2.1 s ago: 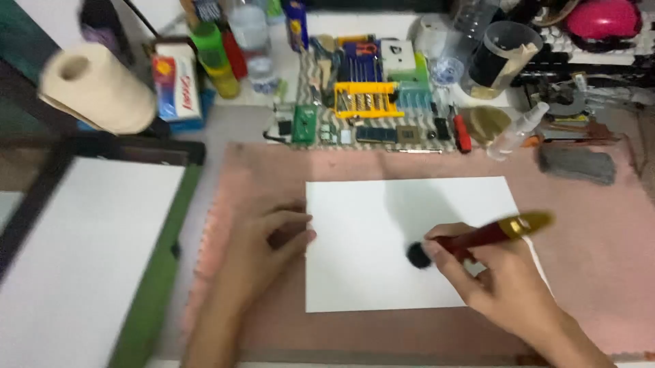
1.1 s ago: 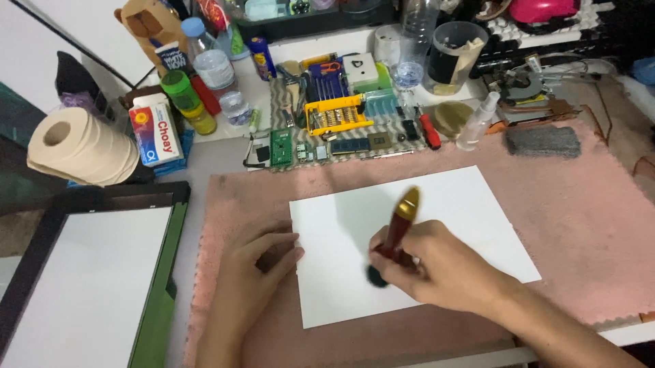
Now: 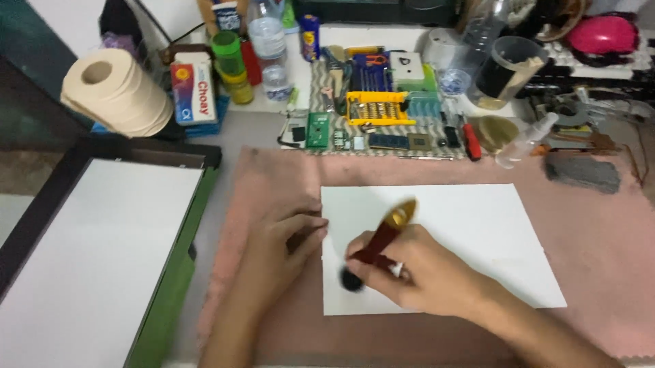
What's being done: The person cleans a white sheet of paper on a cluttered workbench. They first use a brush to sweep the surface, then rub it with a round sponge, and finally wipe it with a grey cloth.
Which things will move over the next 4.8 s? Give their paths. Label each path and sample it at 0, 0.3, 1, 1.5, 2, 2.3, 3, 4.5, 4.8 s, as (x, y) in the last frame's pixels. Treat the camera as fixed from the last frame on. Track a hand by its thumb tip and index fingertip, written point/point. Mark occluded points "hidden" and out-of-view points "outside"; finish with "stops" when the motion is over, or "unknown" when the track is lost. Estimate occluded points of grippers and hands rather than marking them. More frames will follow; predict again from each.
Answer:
red and gold handled brush: (380, 242) (363, 235) (361, 214) (376, 207) (429, 216) (441, 212) (479, 204) (569, 213) (588, 210)
left hand: (324, 230)/(327, 225) (318, 229)/(325, 223) (317, 229)/(323, 224) (313, 230)/(321, 225) (317, 230)/(321, 225) (318, 230)/(323, 224) (317, 230)/(324, 224) (306, 230)/(311, 225) (302, 231)/(309, 227)
right hand: (353, 265)/(347, 269) (343, 264)/(342, 269) (339, 236)/(340, 240) (349, 236)/(353, 241) (387, 246)/(378, 240) (400, 243)/(398, 242) (436, 225)/(433, 228) (526, 224)/(524, 229) (546, 219)/(543, 234)

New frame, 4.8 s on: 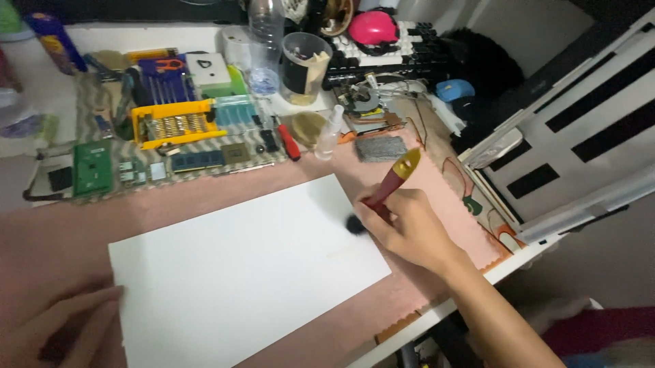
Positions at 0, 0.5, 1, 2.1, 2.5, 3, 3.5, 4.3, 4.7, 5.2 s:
red and gold handled brush: (385, 190) (382, 179) (366, 180) (314, 193) (290, 192) (275, 206) (245, 222) (180, 230) (131, 237) (140, 209)
left hand: (109, 308)/(121, 297) (114, 312)/(123, 300) (118, 335)/(131, 300) (120, 306)/(132, 294) (119, 306)/(128, 289) (124, 305)/(129, 286) (120, 303)/(129, 283) (96, 304)/(113, 282) (70, 309)/(94, 305) (66, 313)/(80, 300)
right hand: (358, 208)/(362, 221) (352, 205)/(347, 214) (334, 198)/(326, 198) (282, 216)/(279, 221) (271, 225)/(274, 232) (246, 235)/(250, 247) (218, 241)/(225, 250) (150, 263)/(156, 267) (100, 298)/(130, 303) (100, 259)/(111, 260)

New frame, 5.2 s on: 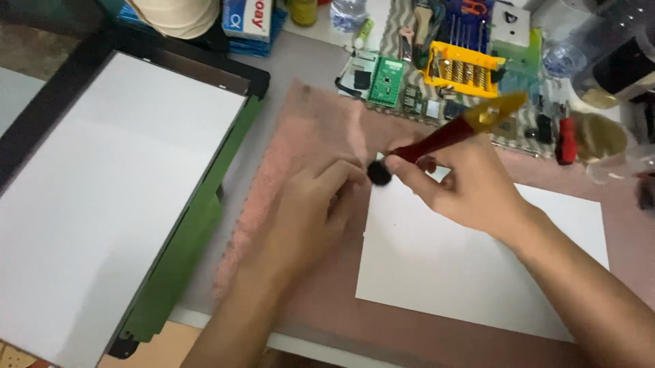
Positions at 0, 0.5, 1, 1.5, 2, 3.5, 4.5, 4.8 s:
red and gold handled brush: (442, 138) (464, 135) (482, 125) (511, 136) (546, 159) (627, 174) outside outside
left hand: (349, 188)/(363, 185) (336, 193)/(356, 190) (338, 191)/(356, 192) (338, 192)/(356, 195) (355, 195)/(358, 180) (338, 194)/(339, 188) (327, 193)/(323, 190) (298, 192)/(298, 194)
right hand: (390, 162)/(387, 166) (414, 160)/(407, 157) (444, 155)/(451, 166) (456, 169)/(454, 172) (471, 178)/(465, 183) (549, 192)/(539, 192) (595, 197)/(584, 203) (608, 208)/(607, 227)

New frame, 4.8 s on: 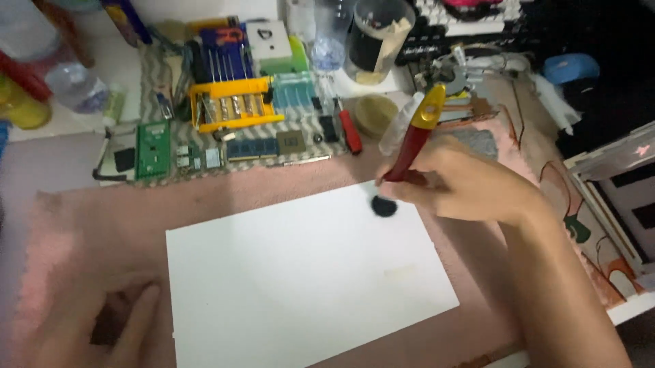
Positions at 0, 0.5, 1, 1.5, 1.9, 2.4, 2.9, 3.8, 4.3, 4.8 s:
red and gold handled brush: (409, 149) (428, 149) (226, 202) (262, 173) (443, 147) (274, 189) (394, 171) (399, 187) (236, 236) (481, 189)
left hand: (138, 296)/(140, 298) (178, 298)/(170, 281) (177, 298)/(167, 287) (188, 298)/(168, 298) (188, 294)/(173, 286) (179, 295)/(164, 262) (186, 305)/(161, 265) (183, 309)/(167, 273) (162, 281)/(170, 272) (138, 281)/(141, 314)
right hand: (382, 192)/(394, 206) (391, 175)/(402, 188) (190, 233)/(213, 241) (233, 206)/(250, 223) (409, 169)/(435, 195) (235, 221)/(239, 231) (358, 195)/(360, 189) (357, 218)/(352, 211) (203, 288)/(200, 285) (436, 217)/(427, 210)

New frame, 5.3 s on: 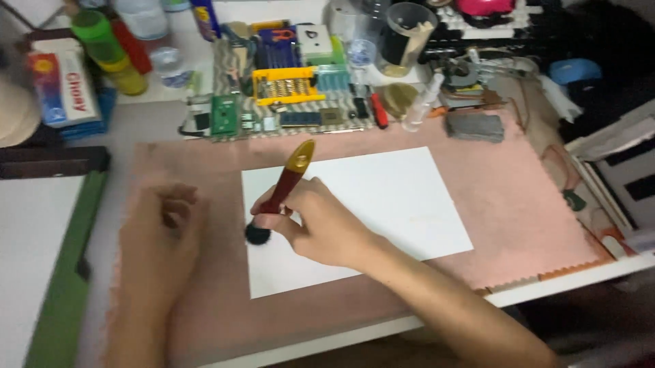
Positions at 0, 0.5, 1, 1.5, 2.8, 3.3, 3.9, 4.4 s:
red and gold handled brush: (280, 191) (461, 158) (396, 187) (351, 200) (487, 209) (483, 113) (449, 129) (484, 114)
left hand: (199, 200)/(189, 194) (216, 214)/(216, 205) (240, 228)/(236, 223) (257, 235)/(243, 221) (258, 247)/(238, 212) (324, 222)/(323, 194) (409, 231)/(395, 177) (409, 230)/(396, 179)
right hand: (259, 217)/(257, 219) (418, 184)/(412, 181) (365, 216)/(356, 215) (318, 233)/(312, 225) (444, 237)/(433, 226) (443, 129)/(442, 127) (423, 146)/(414, 143) (441, 134)/(438, 133)

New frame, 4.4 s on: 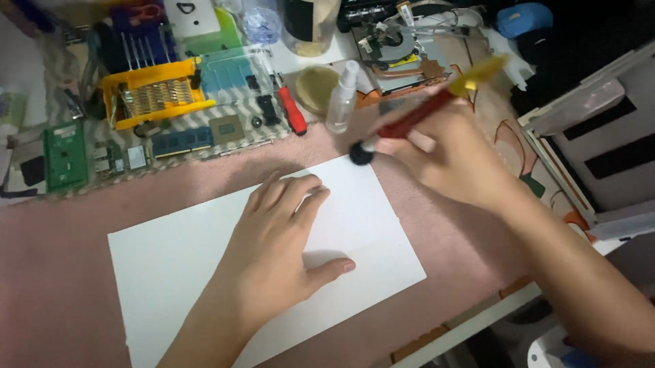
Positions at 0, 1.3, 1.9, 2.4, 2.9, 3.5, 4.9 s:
red and gold handled brush: (422, 112) (507, 282) (590, 245) outside (641, 266) (544, 189) (517, 217)
left hand: (351, 264)/(327, 201) (350, 265)/(325, 199) (372, 264)/(372, 228) (505, 294)/(520, 229) (495, 290)/(507, 233) (448, 283)/(438, 257) (101, 339)/(109, 301)
right hand: (371, 145)/(369, 140) (448, 281)/(425, 261) (577, 240)/(542, 242) (571, 277)/(560, 256) (565, 266)/(578, 281) (526, 207)/(528, 133) (392, 144)/(393, 134)

